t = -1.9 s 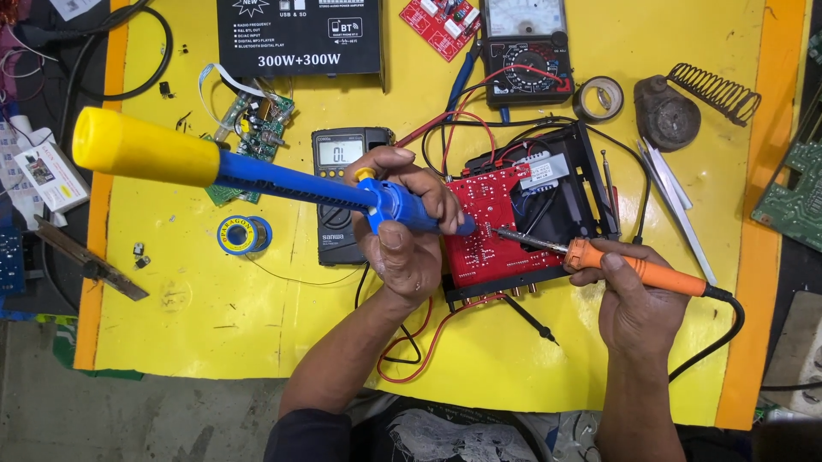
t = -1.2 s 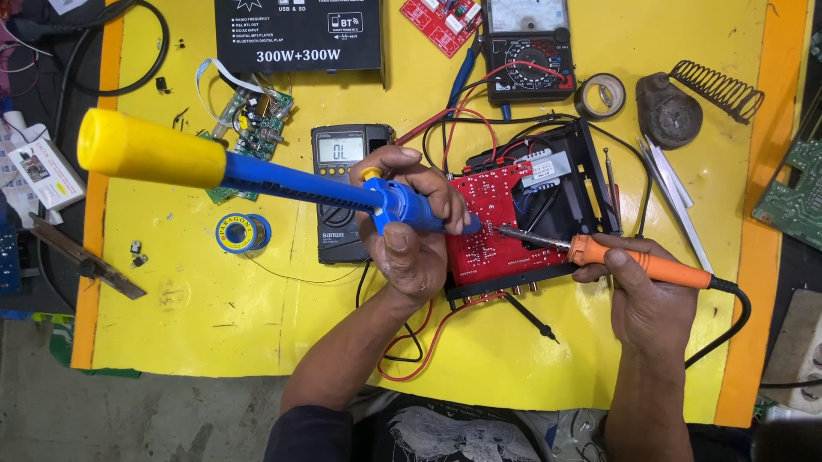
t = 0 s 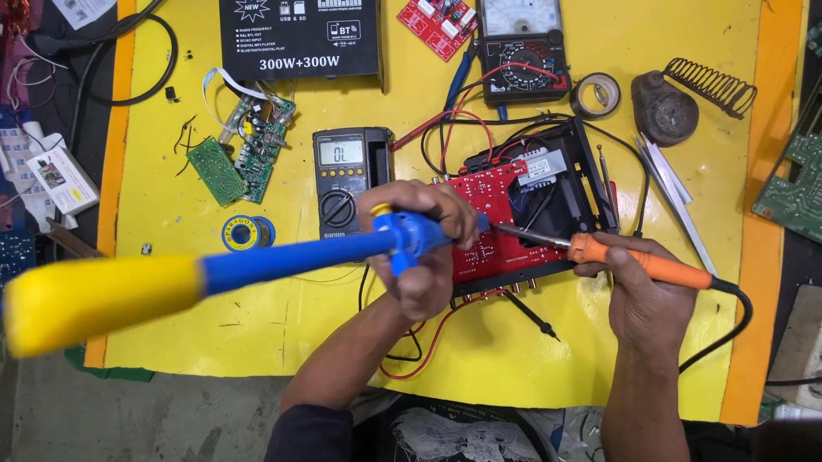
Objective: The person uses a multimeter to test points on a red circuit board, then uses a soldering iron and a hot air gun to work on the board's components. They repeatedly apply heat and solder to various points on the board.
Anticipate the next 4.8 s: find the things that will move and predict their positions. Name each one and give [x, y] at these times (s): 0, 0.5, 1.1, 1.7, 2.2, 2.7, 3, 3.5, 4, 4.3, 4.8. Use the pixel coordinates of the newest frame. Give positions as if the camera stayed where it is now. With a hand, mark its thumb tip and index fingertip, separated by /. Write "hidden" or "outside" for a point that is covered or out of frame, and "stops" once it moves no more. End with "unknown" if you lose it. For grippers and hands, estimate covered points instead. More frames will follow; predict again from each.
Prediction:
blue and yellow desoldering pump: [302, 258] [517, 341] [517, 317] [315, 234] [312, 235] [302, 235] [297, 226] [321, 223] [284, 266] [537, 266] [527, 356]
orange soldering iron: [606, 255] [674, 299] [722, 276] [602, 266] [600, 261] [601, 259] [601, 256] [600, 255] [605, 259] [803, 280] [592, 323]
left hand: [415, 285]/[421, 212] [471, 332]/[489, 314] [456, 337]/[465, 296] [402, 257]/[408, 205] [395, 265]/[409, 203] [376, 266]/[398, 203] [376, 252]/[392, 194] [398, 254]/[411, 189] [394, 295]/[410, 222] [470, 304]/[479, 236] [525, 345]/[530, 328]
right hand: [610, 248]/[598, 237] [719, 353]/[693, 293] [722, 304]/[748, 262] [609, 266]/[599, 247] [606, 262]/[598, 244] [602, 260]/[595, 241] [603, 261]/[594, 237] [601, 261]/[593, 237] [608, 264]/[600, 239] outside/[821, 278] [612, 383]/[613, 318]

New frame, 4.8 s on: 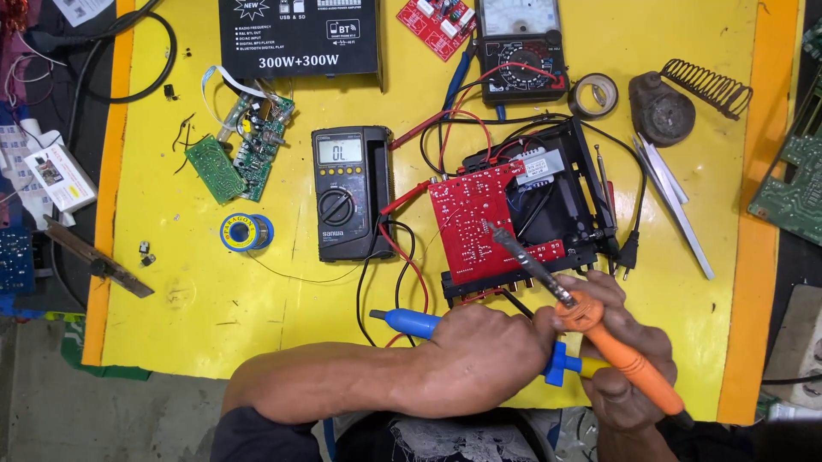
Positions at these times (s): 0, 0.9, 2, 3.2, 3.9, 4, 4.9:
blue and yellow desoldering pump: [527, 355] [325, 208] [325, 207] [319, 271] [521, 351] [520, 345] [430, 209]
orange soldering iron: [591, 323] [599, 270] [597, 265] [601, 267] [570, 327] [581, 314] [588, 261]
left hand: [525, 345]/[529, 328] [406, 243]/[416, 188] [408, 248]/[418, 186] [431, 294]/[438, 211] [513, 351]/[520, 353] [512, 339]/[522, 324] [439, 266]/[415, 232]
right hand: [611, 383]/[611, 318] [608, 271]/[598, 252] [603, 268]/[593, 244] [605, 273]/[595, 247] [582, 381]/[577, 324] [599, 368]/[595, 307] [561, 274]/[581, 260]

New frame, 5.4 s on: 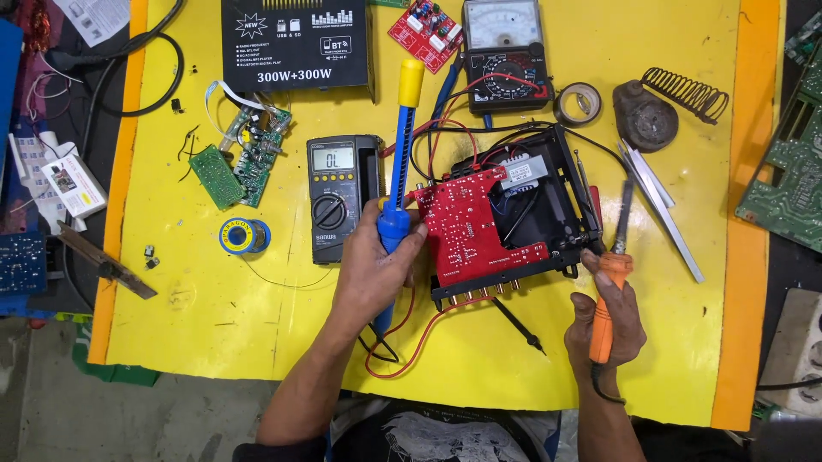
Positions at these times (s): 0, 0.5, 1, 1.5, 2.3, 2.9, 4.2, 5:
blue and yellow desoldering pump: [396, 205] [425, 191] [427, 210] [463, 188] [453, 228] [465, 224] [484, 278] [467, 254]
orange soldering iron: [613, 276] [622, 255] [644, 277] [562, 285] [629, 231] [617, 280] [667, 218] [649, 181]
red circuit board with connector panel: [470, 235] [482, 239] [491, 250] [497, 258] [519, 265] [520, 259] [543, 254] [519, 241]
black amplifier chassis with transformer: [534, 198] [540, 203] [547, 198] [554, 197] stops
left hand: [422, 230]/[399, 206] [436, 217]/[413, 184] [438, 240]/[418, 213] [474, 213]/[453, 194] [455, 269]/[444, 236] [457, 258]/[450, 216] [460, 311]/[470, 279] [459, 297]/[461, 260]
right hand: [580, 294]/[597, 274] [572, 264]/[617, 245] [572, 285]/[639, 271] [473, 308]/[552, 278] [563, 257]/[617, 225] [550, 287]/[608, 274] [596, 240]/[652, 220] [582, 208]/[632, 186]

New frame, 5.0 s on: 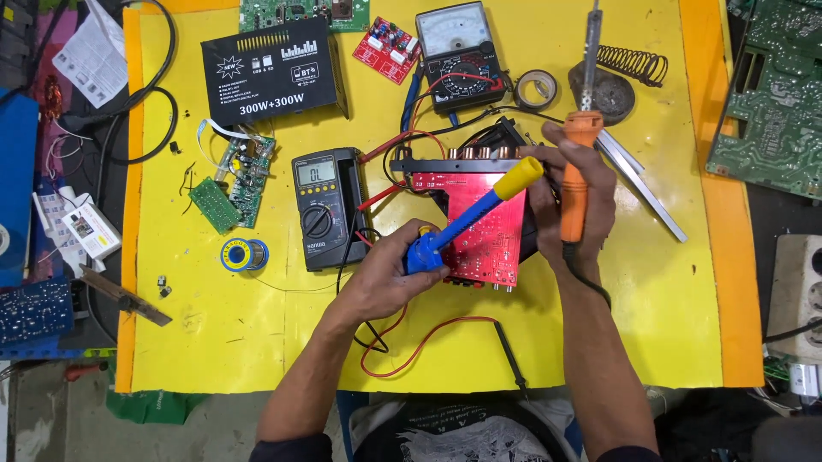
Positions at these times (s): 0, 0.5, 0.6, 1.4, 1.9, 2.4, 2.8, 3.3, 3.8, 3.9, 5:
blue and yellow desoldering pump: [443, 239] [435, 226] [440, 225] [487, 253] [470, 231] [458, 243] [350, 225] [208, 323] [289, 234] [269, 240] [263, 233]
orange soldering iron: [581, 139] [590, 164] [582, 169] [597, 235] [573, 227] [602, 225] [628, 238] [596, 261] [581, 270] [581, 269] [559, 264]
red circuit board with connector panel: [482, 216] [461, 202] [464, 198] [486, 216] [473, 194] [470, 214] stops
black amplifier chassis with transformer: [507, 180] [513, 196] [514, 195] [523, 237] [515, 244] [524, 245] [531, 235] stops
left hand: [441, 280]/[439, 245] [433, 260]/[428, 229] [436, 260]/[429, 226] [469, 282]/[466, 244] [453, 262]/[444, 225] [439, 275]/[437, 241] [403, 236]/[387, 217] [319, 264]/[299, 262] [317, 262]/[341, 229] [308, 263]/[335, 237] [320, 242]/[332, 198]
right hand: [530, 174]/[565, 145] [548, 186]/[572, 162] [543, 195]/[566, 168] [550, 257]/[580, 232] [541, 251]/[561, 223] [565, 244]/[583, 222] [586, 256]/[615, 244] [583, 289]/[595, 265] [573, 291]/[590, 266] [579, 291]/[595, 266] [562, 268]/[554, 248]

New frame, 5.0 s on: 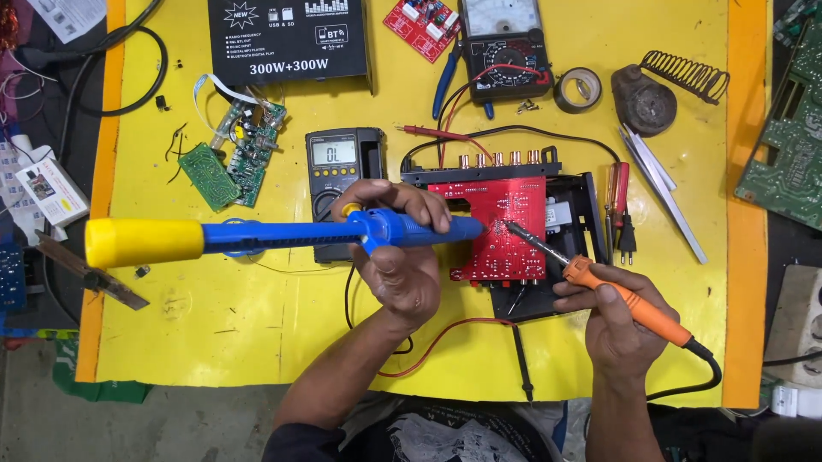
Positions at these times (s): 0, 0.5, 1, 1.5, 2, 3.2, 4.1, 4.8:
blue and yellow desoldering pump: [306, 232] [328, 234] [319, 231] [315, 213] [336, 226] [512, 328] [303, 372] [341, 279]
orange soldering iron: [597, 282] [593, 279] [598, 267] [601, 264] [600, 267] [746, 298] [592, 283] [593, 281]
left hand: [381, 251]/[385, 195] [402, 253]/[402, 196] [393, 246]/[392, 189] [382, 232]/[384, 176] [416, 241]/[413, 190] [473, 344]/[477, 322] [365, 408]/[358, 285] [407, 294]/[413, 224]
right hand: [602, 287]/[592, 264] [599, 281]/[586, 259] [600, 272]/[591, 251] [600, 270]/[592, 252] [600, 275]/[589, 257] [759, 348]/[776, 290] [597, 287]/[598, 272] [597, 284]/[599, 270]

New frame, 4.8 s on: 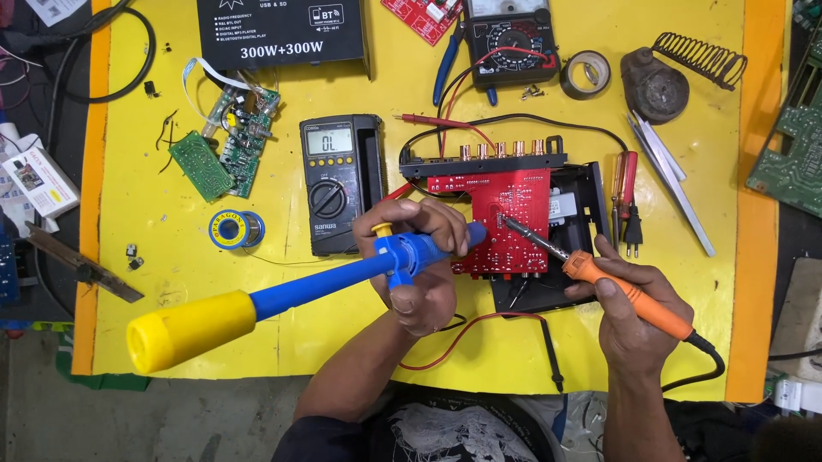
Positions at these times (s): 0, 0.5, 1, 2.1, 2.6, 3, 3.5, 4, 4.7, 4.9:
blue and yellow desoldering pump: [334, 278] [332, 268] [333, 267] [314, 256] [319, 260] [323, 255] [321, 256] [451, 187] [496, 240] [491, 241]
orange soldering iron: [597, 276] [596, 275] [600, 268] [599, 291] [611, 265] [606, 266] [606, 265] [619, 287] [558, 266] [553, 264]
solder wire from blue spool: [293, 263] [293, 263] [293, 263] [293, 263] [293, 263] [293, 263] [293, 263] [293, 263] [307, 246] [305, 247]
left hand: [403, 295]/[410, 220] [397, 290]/[409, 213] [401, 286]/[414, 213] [382, 276]/[392, 206] [386, 279]/[397, 209] [386, 278]/[400, 208] [386, 277]/[401, 209] [457, 233]/[437, 226] [489, 290]/[481, 271] [495, 290]/[485, 272]
right hand: [601, 279]/[603, 265] [599, 277]/[603, 262] [603, 274]/[605, 253] [585, 306]/[599, 284] [620, 259]/[611, 259] [616, 262]/[613, 255] [617, 260]/[612, 253] [629, 296]/[636, 279] [522, 299]/[557, 269] [522, 288]/[548, 271]

